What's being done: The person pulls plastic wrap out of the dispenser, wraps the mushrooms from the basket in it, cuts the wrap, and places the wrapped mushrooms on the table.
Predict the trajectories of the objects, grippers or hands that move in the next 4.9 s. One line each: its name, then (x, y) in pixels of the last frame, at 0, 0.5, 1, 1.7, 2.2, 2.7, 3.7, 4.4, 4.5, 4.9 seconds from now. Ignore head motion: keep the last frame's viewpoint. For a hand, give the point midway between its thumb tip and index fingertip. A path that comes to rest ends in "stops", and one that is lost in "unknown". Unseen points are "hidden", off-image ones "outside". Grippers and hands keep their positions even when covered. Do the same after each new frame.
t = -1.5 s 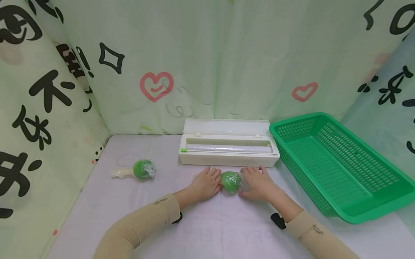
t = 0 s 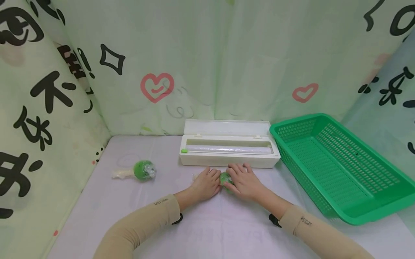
left hand: (226, 180) (221, 178) (201, 182) (199, 178) (202, 180) (202, 181) (223, 181) (224, 180) (224, 181) (208, 180)

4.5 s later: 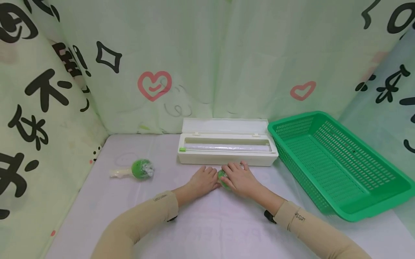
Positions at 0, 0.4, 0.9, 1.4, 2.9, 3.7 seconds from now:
green-capped toy mushroom in plastic wrap: (220, 177) (220, 177) (220, 177) (222, 178) (137, 187) hidden
left hand: (222, 179) (207, 179) (201, 178) (201, 178) (117, 189) unknown
right hand: (226, 172) (227, 172) (226, 172) (236, 168) (155, 182) unknown

